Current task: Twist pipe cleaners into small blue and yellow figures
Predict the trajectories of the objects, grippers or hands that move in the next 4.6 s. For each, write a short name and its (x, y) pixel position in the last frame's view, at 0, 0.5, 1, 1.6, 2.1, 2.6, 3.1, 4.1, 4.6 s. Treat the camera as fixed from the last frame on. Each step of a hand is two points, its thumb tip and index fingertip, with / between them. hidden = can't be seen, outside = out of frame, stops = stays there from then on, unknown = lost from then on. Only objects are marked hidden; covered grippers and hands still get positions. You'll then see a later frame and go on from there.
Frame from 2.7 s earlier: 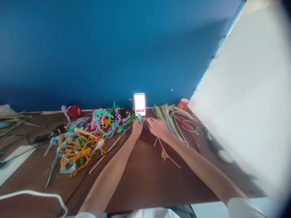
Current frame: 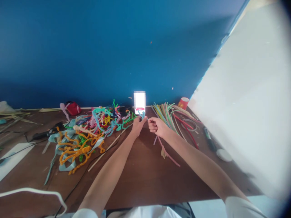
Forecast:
light blue pipe cleaner figure: (143, 116) (146, 116) (146, 116) (150, 114) (152, 114) (153, 114) (147, 114) (147, 114) (150, 113)
left hand: (147, 117)/(145, 120) (147, 117)/(147, 119) (147, 117)/(147, 119) (150, 122)/(151, 119) (150, 121)/(149, 120) (152, 123)/(151, 119) (151, 122)/(150, 118) (148, 121)/(150, 121) (147, 119)/(149, 121)
right hand: (149, 120)/(152, 122) (152, 115)/(153, 119) (147, 120)/(149, 124) (152, 116)/(153, 120) (154, 117)/(153, 118) (154, 119)/(152, 119) (152, 119)/(148, 119) (149, 120)/(149, 120) (153, 116)/(153, 119)

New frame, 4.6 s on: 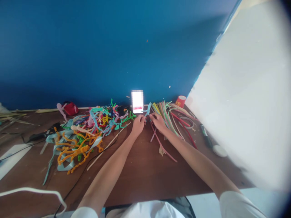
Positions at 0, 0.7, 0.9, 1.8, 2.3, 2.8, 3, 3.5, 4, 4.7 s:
light blue pipe cleaner figure: (148, 111) (148, 112) (148, 112) (148, 113) (148, 113) (123, 115) (122, 115) (116, 120) stops
small bunch of yellow pipe cleaners: hidden hidden hidden hidden hidden (164, 121) (164, 121) (163, 119) (163, 115) (167, 117)
left hand: (145, 117)/(146, 119) (144, 117)/(145, 118) (145, 118)/(146, 118) (145, 118)/(145, 116) (145, 117)/(145, 117) (129, 113)/(130, 113) (131, 113)/(133, 111) (133, 115)/(132, 111) (154, 124)/(159, 117) (167, 127)/(165, 119)
right hand: (150, 115)/(150, 118) (149, 117)/(149, 117) (149, 117)/(148, 117) (150, 118)/(148, 118) (149, 118)/(148, 117) (163, 113)/(160, 111) (160, 114)/(160, 113) (159, 116)/(162, 116) (160, 113)/(162, 113) (163, 112)/(162, 107)

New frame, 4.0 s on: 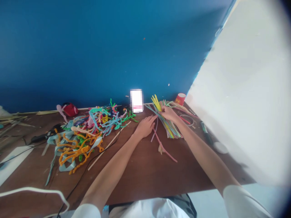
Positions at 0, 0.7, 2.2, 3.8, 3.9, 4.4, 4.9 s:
yellow pipe cleaner: (161, 114) (165, 116) (168, 116) hidden (167, 120) (154, 124) (155, 129)
yellow pipe cleaner: (163, 113) (166, 114) (170, 115) hidden (176, 124) stops
small bunch of yellow pipe cleaners: (162, 113) (166, 115) (169, 115) hidden (169, 123) (170, 128) (170, 128)
left hand: (154, 123)/(159, 116) (167, 126)/(164, 118) (161, 127)/(164, 126) (165, 131)/(167, 130) (165, 131)/(166, 130) (152, 119)/(154, 125) (155, 121)/(155, 122)
right hand: (159, 112)/(161, 112) (162, 111)/(162, 105) (165, 106)/(165, 105) unknown

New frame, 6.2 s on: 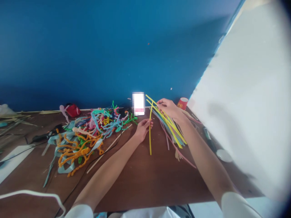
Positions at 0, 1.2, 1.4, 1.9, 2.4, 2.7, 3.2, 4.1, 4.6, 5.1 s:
yellow pipe cleaner: (165, 119) (161, 127) (159, 127) (163, 123) (177, 115) (169, 112) (164, 115) (156, 121) stops
small bunch of yellow pipe cleaners: (168, 124) (170, 128) (169, 125) (172, 131) (170, 125) (174, 134) stops
right hand: (158, 106)/(158, 105) (155, 113)/(155, 116) (156, 109)/(157, 112) (154, 126)/(158, 127) (166, 113)/(167, 113) (161, 112)/(159, 110) unknown

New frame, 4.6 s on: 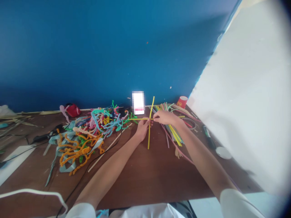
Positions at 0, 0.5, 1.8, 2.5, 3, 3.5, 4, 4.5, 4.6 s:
right hand: (155, 120)/(156, 123) (155, 120)/(155, 123) (153, 119)/(154, 122) (154, 119)/(155, 122) (152, 122)/(151, 117) (154, 121)/(147, 120) (150, 122)/(148, 120) (147, 119)/(149, 120) (147, 119)/(149, 120)

